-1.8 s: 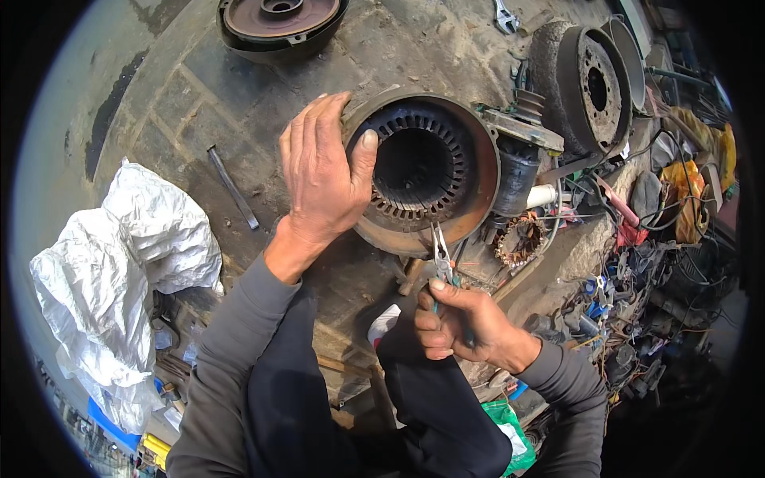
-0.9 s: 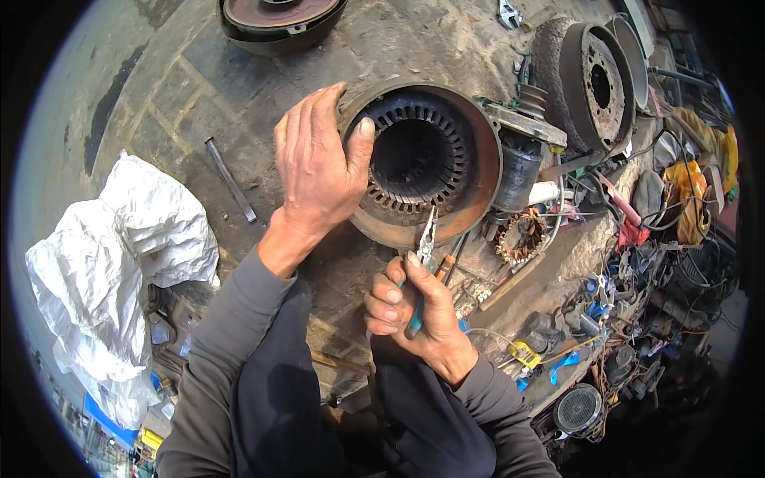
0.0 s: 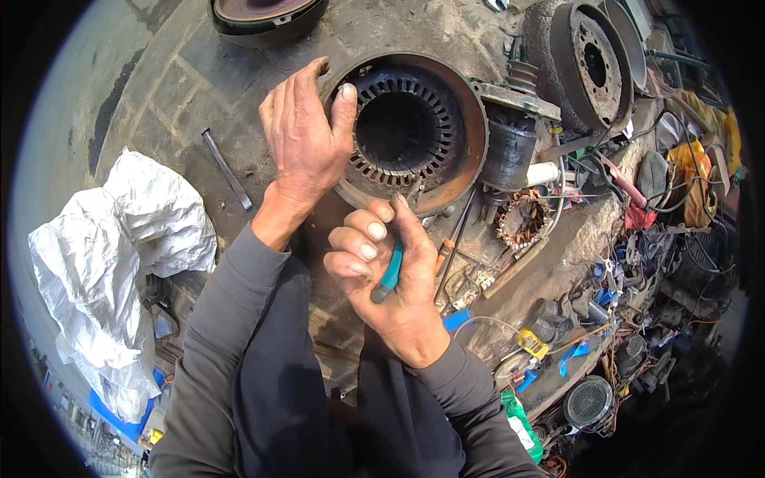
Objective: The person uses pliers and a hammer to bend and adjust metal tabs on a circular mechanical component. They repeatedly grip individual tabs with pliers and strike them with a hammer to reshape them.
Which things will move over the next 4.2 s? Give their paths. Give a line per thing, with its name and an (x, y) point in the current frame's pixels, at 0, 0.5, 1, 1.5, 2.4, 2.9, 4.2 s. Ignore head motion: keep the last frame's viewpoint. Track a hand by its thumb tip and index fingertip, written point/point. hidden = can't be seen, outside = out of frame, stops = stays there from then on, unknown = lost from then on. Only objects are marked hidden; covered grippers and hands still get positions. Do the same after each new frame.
teal-handled needle-nose pliers: (402, 233) (415, 237) (425, 237) (426, 241) (419, 245) (405, 243) (416, 236)
left hand: (350, 93)/(323, 63) (359, 94)/(322, 59) (373, 97)/(333, 61) (363, 101)/(330, 66) (410, 281)/(402, 270) (407, 295)/(399, 265) (429, 282)/(426, 276)
right hand: (399, 196)/(390, 217) (413, 219)/(405, 238) (429, 221)/(416, 240) (419, 243)/(411, 266) (417, 255)/(395, 270) (397, 265)/(394, 283) (424, 255)/(405, 276)

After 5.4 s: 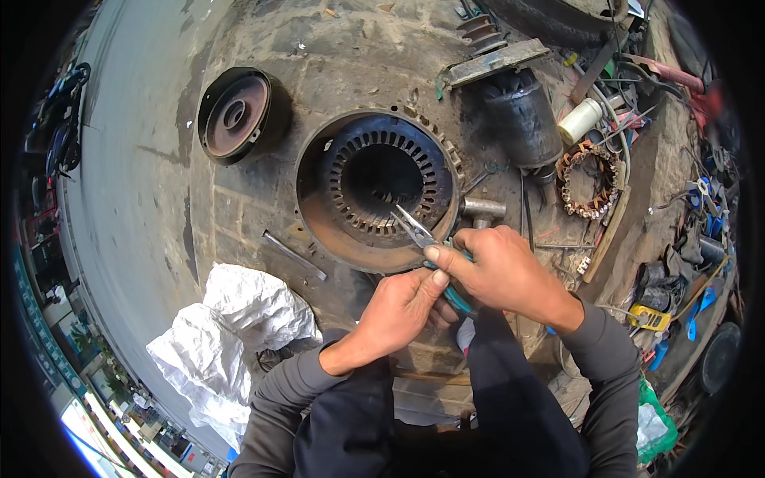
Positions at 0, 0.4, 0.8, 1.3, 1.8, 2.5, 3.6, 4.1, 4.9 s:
teal-handled needle-nose pliers: (435, 253) (434, 249) (436, 251) (440, 248) (452, 255) (464, 286) (454, 278) (452, 277) (489, 305)
left hand: (444, 274)/(453, 299) (443, 271)/(448, 291) (445, 273)/(447, 301) (447, 271)/(446, 297) (452, 277)/(456, 302) (460, 310)/(448, 317) (335, 224)/(325, 210) (329, 206)/(293, 185) (323, 203)/(290, 182)
right hand: (435, 254)/(466, 270) (430, 252)/(471, 265) (434, 247)/(480, 257) (441, 248)/(477, 250) (462, 262)/(480, 267) (471, 285)/(449, 308) (458, 284)/(427, 312) (442, 294)/(447, 320) (472, 323)/(468, 324)

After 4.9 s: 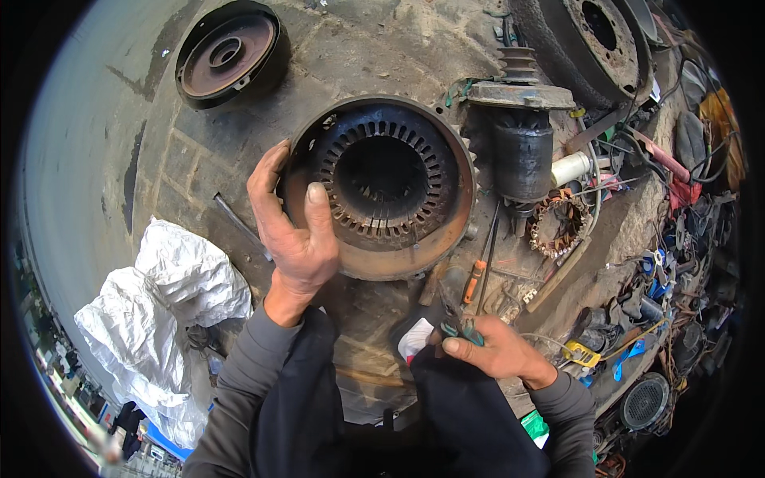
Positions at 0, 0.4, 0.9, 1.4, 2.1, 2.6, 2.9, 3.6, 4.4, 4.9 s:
teal-handled needle-nose pliers: (459, 326) (457, 332) (440, 277) (426, 326) (368, 313) (366, 292) (367, 292) (369, 294) (372, 284) (374, 286)
round slotted motor stator housing: (379, 186) (393, 157) (349, 191) stops
left hand: (315, 187)/(282, 151) (325, 135)/(295, 84) (286, 156)/(263, 99) (305, 301)/(313, 289) (353, 353)/(357, 358) (340, 326)/(339, 344) (330, 320)/(321, 333) (376, 344)/(369, 318) (378, 334)/(377, 294) (381, 332)/(381, 296)
right hand: (443, 342)/(433, 340) (445, 342)/(440, 345) (432, 280)/(425, 287) (414, 349)/(398, 348) (359, 350)/(351, 356) (361, 301)/(343, 326) (362, 306)/(330, 320) (367, 341)/(350, 331) (373, 324)/(358, 324) (379, 328)/(367, 328)

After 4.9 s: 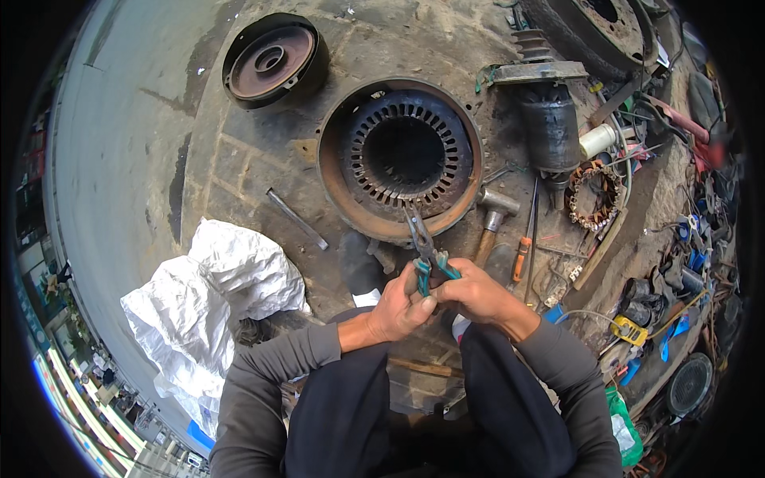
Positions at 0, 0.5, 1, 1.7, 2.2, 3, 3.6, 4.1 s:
left hand: (436, 299)/(434, 270) (421, 287)/(440, 276) (433, 285)/(434, 268) (420, 295)/(416, 289) (406, 237)/(401, 228) (399, 244)/(391, 237) (426, 277)/(430, 267) (424, 263)/(426, 275)
right hand: (434, 294)/(423, 295) (432, 296)/(414, 290) (434, 290)/(421, 292) (425, 303)/(405, 290) (403, 280)/(386, 281) (394, 280)/(396, 296) (411, 285)/(408, 295) (410, 280)/(402, 283)

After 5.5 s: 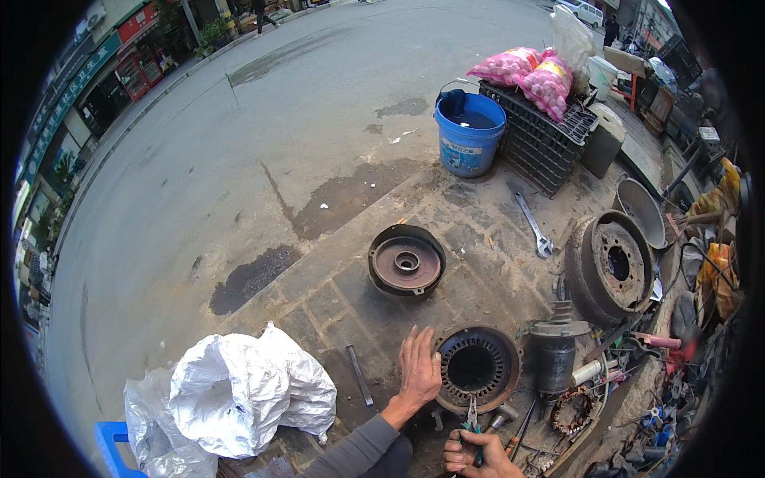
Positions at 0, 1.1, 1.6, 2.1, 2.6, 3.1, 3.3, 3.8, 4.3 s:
teal-handled needle-nose pliers: (472, 425) (466, 427) (459, 426) (451, 424) (449, 421) (451, 426) (451, 427) (452, 430) (462, 427)
left hand: (438, 356)/(431, 331) (466, 407)/(463, 403) (462, 405)/(458, 406) (453, 413)/(445, 415) (449, 423)/(440, 418) (449, 424)/(439, 425) (448, 425)/(439, 423) (448, 416)/(442, 412) (459, 406)/(455, 403)
right hand: (461, 431)/(455, 435) (462, 434)/(442, 443) (442, 434)/(437, 443) (435, 431)/(431, 439) (436, 432)/(431, 435) (438, 439)/(434, 448) (438, 436)/(438, 445) (446, 437)/(428, 449) (457, 441)/(444, 444)

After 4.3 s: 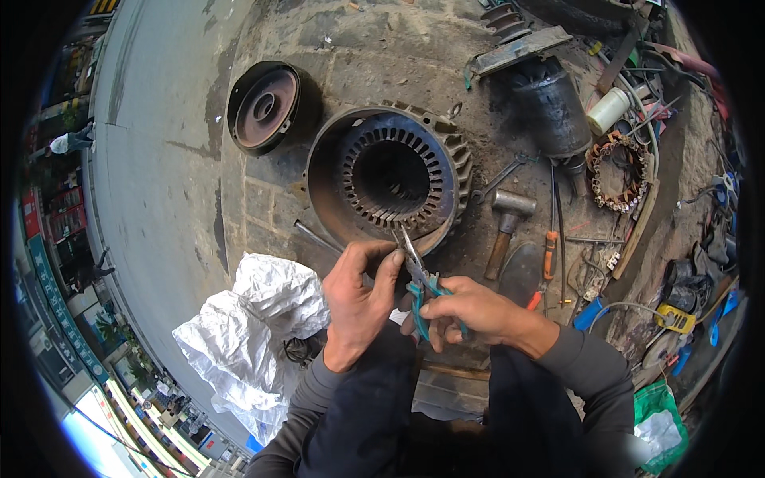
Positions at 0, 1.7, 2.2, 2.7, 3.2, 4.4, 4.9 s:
teal-handled needle-nose pliers: (422, 281) (415, 260) (415, 269) (426, 287) (448, 273) (433, 269) (429, 279)
left hand: (395, 252)/(389, 250) (405, 243)/(387, 256) (396, 248)/(387, 252) (412, 283)/(403, 283) (437, 299)/(427, 301) (440, 276)/(455, 275) (419, 276)/(446, 293)
right hand: (422, 306)/(414, 312) (415, 274)/(415, 285) (410, 295)/(407, 300) (418, 311)/(418, 316) (433, 289)/(431, 296) (423, 296)/(425, 290) (411, 312)/(413, 312)

